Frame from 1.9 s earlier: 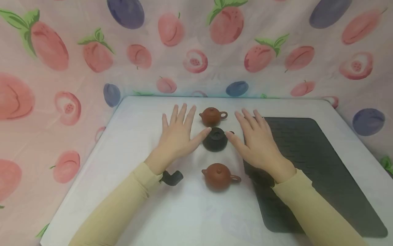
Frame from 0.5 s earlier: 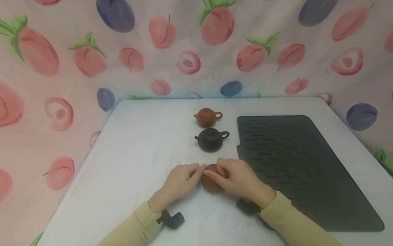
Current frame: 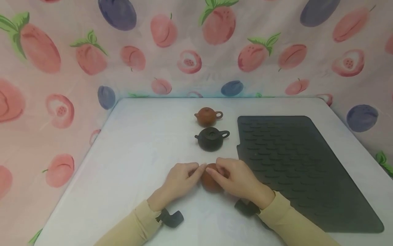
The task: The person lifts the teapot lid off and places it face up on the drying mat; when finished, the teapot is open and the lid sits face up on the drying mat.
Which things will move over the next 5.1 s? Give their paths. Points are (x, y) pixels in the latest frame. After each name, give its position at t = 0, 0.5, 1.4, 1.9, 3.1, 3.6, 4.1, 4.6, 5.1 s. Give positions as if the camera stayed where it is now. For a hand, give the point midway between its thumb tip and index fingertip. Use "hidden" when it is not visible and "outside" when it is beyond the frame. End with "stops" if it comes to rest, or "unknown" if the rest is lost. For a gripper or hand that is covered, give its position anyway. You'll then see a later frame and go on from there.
large brown clay teapot lid: (213, 170) (214, 171) (228, 160) (230, 154) (257, 145) (293, 141) (310, 143) (324, 148) (327, 150)
right hand: (217, 173) (217, 169) (226, 152) (230, 145) (251, 145) (286, 139) (306, 141) (323, 146) (329, 147)

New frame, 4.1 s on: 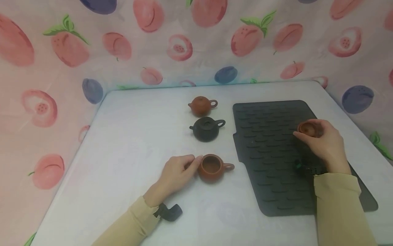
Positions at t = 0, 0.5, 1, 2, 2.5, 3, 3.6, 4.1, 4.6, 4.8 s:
large brown clay teapot lid: (308, 130) (322, 135) (325, 136) stops
left hand: (196, 164) (196, 164) (196, 165) (196, 164) (196, 164) (195, 164) (194, 152) (193, 130) stops
right hand: (303, 127) (319, 131) (326, 132) (326, 126) (282, 118) (244, 122) (223, 118) (212, 121) (206, 122) (205, 122)

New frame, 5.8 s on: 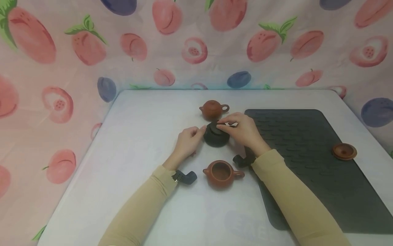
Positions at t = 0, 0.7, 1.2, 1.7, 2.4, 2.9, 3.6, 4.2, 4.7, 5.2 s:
black teapot lid: (217, 128) (219, 127) (223, 125) (230, 116) (236, 116) (251, 124) (289, 132) (302, 141) stops
right hand: (219, 125) (221, 123) (225, 120) (232, 115) (233, 118) (247, 123) (284, 129) (301, 140) stops

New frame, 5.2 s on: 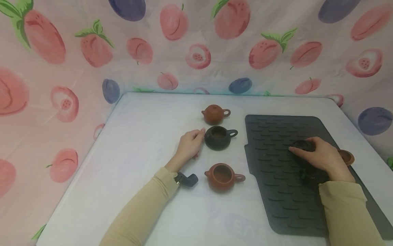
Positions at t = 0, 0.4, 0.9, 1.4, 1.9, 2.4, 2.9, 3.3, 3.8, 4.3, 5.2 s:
small brown clay teapot lid: (214, 109) (214, 109) (214, 109) (214, 109) (214, 109) (214, 110) (213, 110) (213, 110) (214, 110) (224, 108) (248, 119)
left hand: (204, 136) (204, 135) (202, 134) (203, 118) stops
right hand: (302, 144) (308, 137) (292, 128) (248, 114) (224, 108) (218, 107) (214, 107) (215, 107) (218, 107) (229, 107) (249, 117)

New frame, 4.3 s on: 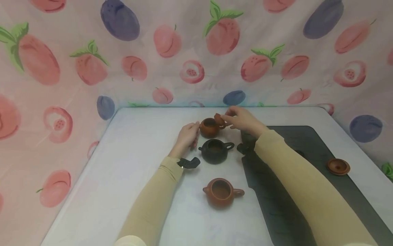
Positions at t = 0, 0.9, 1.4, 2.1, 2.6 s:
small brown clay teapot lid: (219, 120) (243, 131) (256, 145) (268, 153) (268, 155)
right hand: (224, 118) (244, 129) (250, 146) (262, 153) (262, 155)

